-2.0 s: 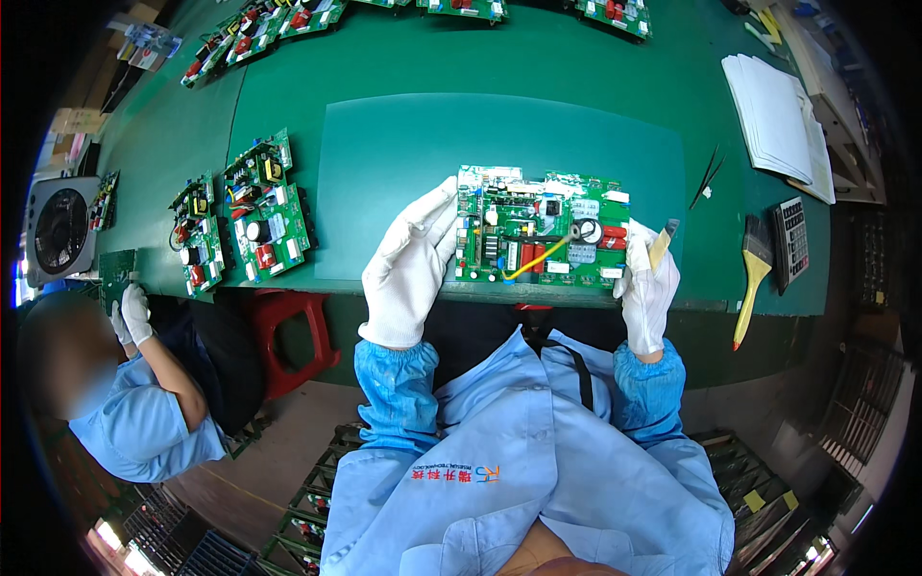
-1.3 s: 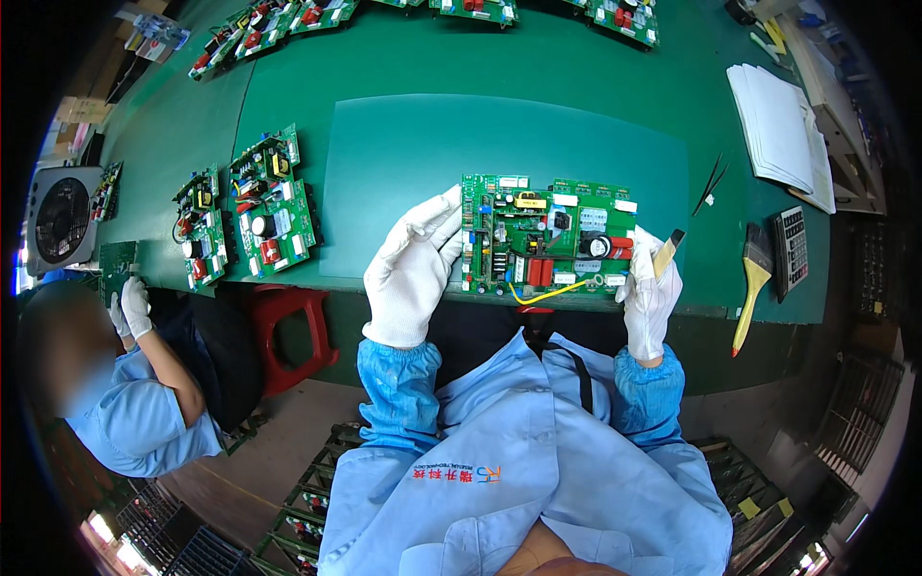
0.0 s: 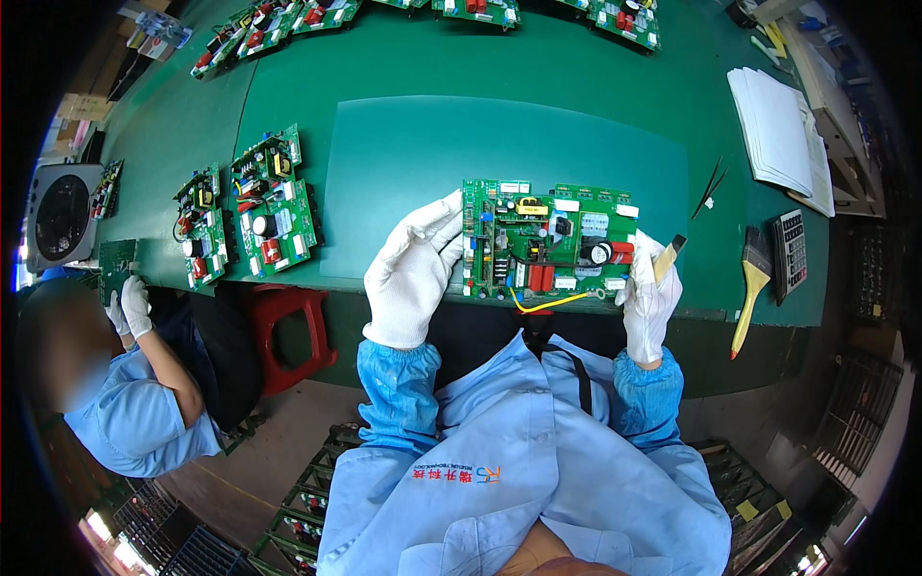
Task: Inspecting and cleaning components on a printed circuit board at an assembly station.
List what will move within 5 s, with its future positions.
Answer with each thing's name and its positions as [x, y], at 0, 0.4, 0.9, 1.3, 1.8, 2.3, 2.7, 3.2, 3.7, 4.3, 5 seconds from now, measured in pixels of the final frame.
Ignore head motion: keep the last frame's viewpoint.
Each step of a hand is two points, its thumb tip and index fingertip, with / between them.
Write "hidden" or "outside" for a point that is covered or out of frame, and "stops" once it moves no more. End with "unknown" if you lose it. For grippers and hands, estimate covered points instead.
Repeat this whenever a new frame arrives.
green circuit board with yellow wire: [547, 245] [548, 246] [549, 247] [549, 246] [547, 237] [544, 229] [546, 228] [553, 229] [568, 285] [549, 243] [555, 244]
small flat tool with cream handle and dark tip: [668, 256] [671, 257] [671, 259] [672, 258] [665, 249] [657, 240] [657, 238] [662, 239] [681, 242] [664, 245] [670, 243]
left hand: [397, 230]/[446, 200] [395, 232]/[446, 201] [393, 233]/[446, 202] [394, 233]/[445, 202] [404, 226]/[449, 193] [429, 232]/[414, 186] [469, 240]/[448, 168] [466, 242]/[444, 171] [502, 310]/[510, 261] [443, 212]/[477, 197] [444, 209]/[490, 200]
right hand: [645, 252]/[634, 234] [644, 252]/[630, 237] [642, 254]/[632, 236] [644, 254]/[633, 235] [644, 245]/[627, 233] [639, 233]/[624, 223] [640, 233]/[626, 223] [640, 237]/[630, 225] [664, 243]/[639, 247] [647, 241]/[635, 245] [653, 241]/[638, 247]

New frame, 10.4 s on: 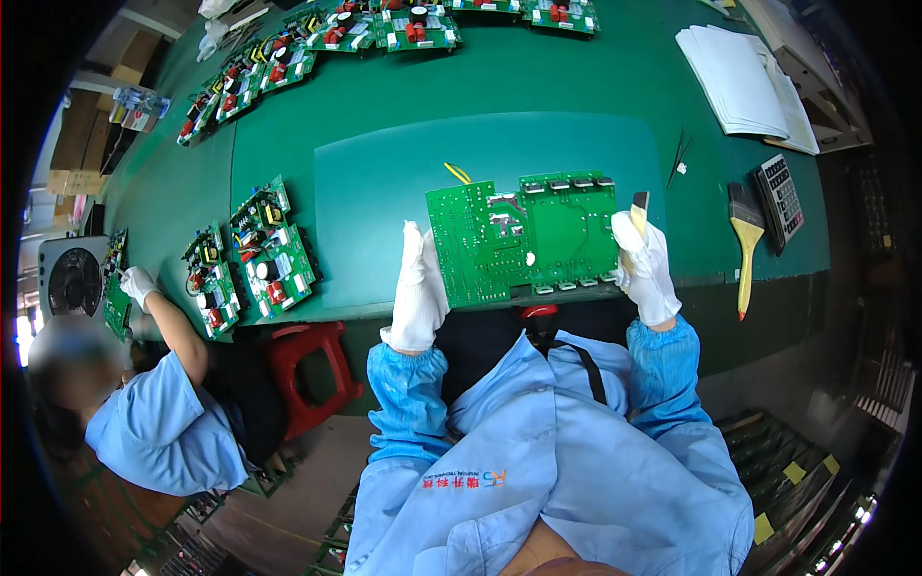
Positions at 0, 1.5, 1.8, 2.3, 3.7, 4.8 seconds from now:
green circuit board with yellow wire: [524, 239] [500, 230] [498, 226] [482, 219] [535, 224] [538, 217]
small flat tool with cream handle and dark tip: [638, 212] [492, 320] [518, 337] [588, 298] [509, 332] [577, 278]
left hand: [406, 224]/[451, 210] [395, 237]/[429, 215] [390, 239]/[425, 215] [351, 239]/[406, 204] [439, 224]/[468, 207] [443, 207]/[483, 189]
right hand: [620, 217]/[607, 230] [504, 316]/[497, 273] [518, 334]/[505, 303] [551, 308]/[543, 280] [516, 310]/[504, 272] [578, 291]/[585, 266]

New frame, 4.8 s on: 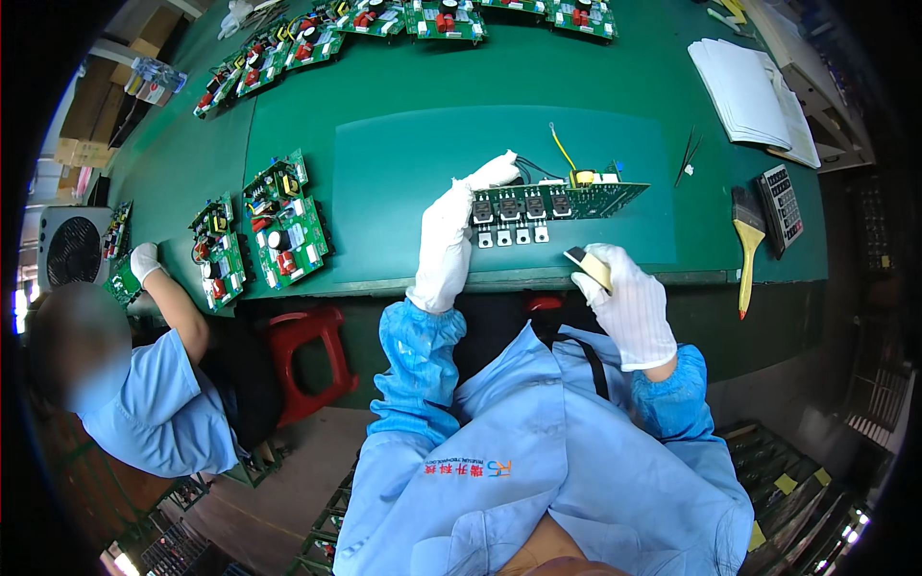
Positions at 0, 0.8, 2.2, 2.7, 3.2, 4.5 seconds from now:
green circuit board with yellow wire: [556, 200] [566, 183] [567, 185] [571, 191] [573, 195] [549, 199]
small flat tool with cream handle and dark tip: [588, 265] [543, 264] [543, 243] [538, 270] [549, 288] [659, 185]
left hand: [466, 183]/[504, 171] [490, 200]/[510, 200] [502, 199]/[512, 190] [493, 200]/[520, 177] [497, 203]/[524, 180] [458, 171]/[496, 168]
right hand: [588, 278]/[596, 254] [561, 280]/[552, 255] [558, 267]/[552, 252] [545, 285]/[549, 245] [548, 294]/[541, 266] [641, 192]/[633, 215]

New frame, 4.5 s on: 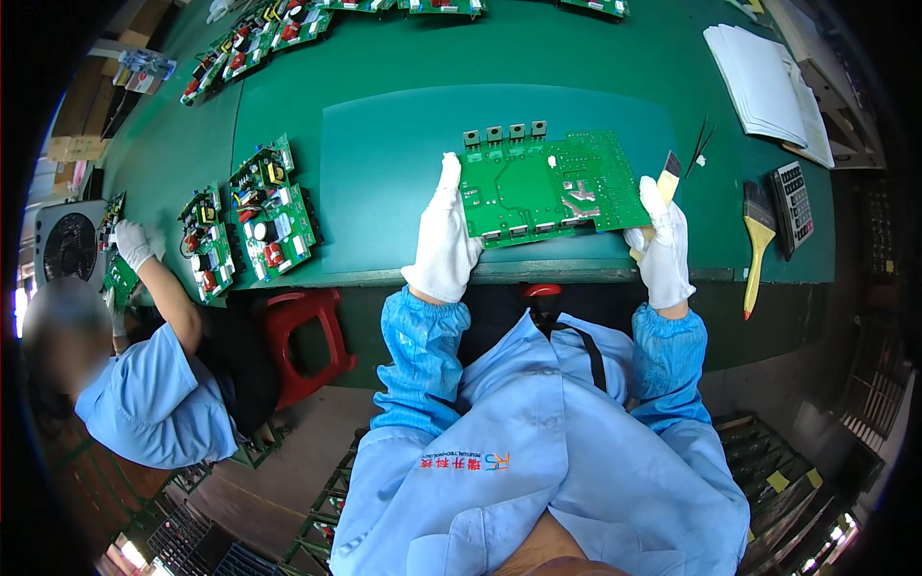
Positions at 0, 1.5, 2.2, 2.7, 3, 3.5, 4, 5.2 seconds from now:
green circuit board with yellow wire: [549, 187] [544, 206] [534, 210] stops
small flat tool with cream handle and dark tip: [668, 177] [678, 203] [673, 216] stops
left hand: [450, 157]/[492, 152] [415, 173]/[480, 167] [407, 175]/[458, 163] [410, 176]/[457, 168] [410, 175]/[456, 169] [409, 175]/[457, 165] stops
right hand: [649, 184]/[639, 207] [646, 209]/[633, 209] [641, 219]/[628, 229] [641, 219]/[628, 234] stops

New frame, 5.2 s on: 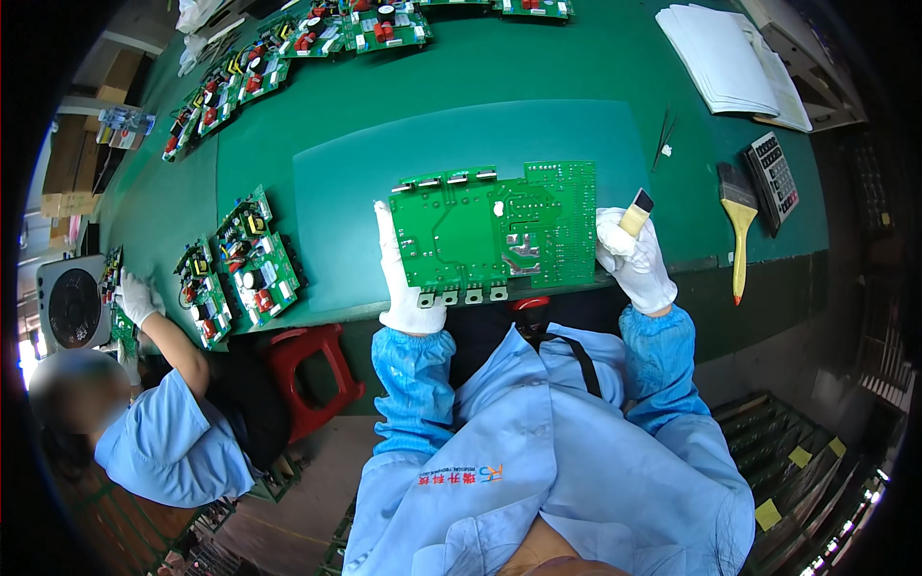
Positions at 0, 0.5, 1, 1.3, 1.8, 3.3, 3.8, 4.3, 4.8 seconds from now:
green circuit board with yellow wire: [494, 230] [493, 230] [493, 230] [494, 229] [494, 229] [494, 220] [511, 219] [338, 196] [315, 221]
small flat tool with cream handle and dark tip: [635, 215] [634, 213] [635, 213] [636, 212] [636, 212] [634, 204] [637, 195] [622, 191] [621, 185]
left hand: [376, 213]/[414, 197] [375, 212]/[417, 200] [374, 214]/[412, 197] [378, 214]/[415, 195] [375, 213]/[417, 194] [376, 210]/[420, 193] [445, 231]/[457, 205] [360, 255]/[346, 201] [337, 260]/[345, 225]
right hand: [603, 227]/[602, 244] [602, 226]/[601, 246] [603, 226]/[602, 248] [603, 224]/[602, 248] [604, 223]/[600, 245] [604, 218]/[593, 231] [610, 205]/[597, 210] [601, 196]/[573, 191] [600, 193]/[576, 191]

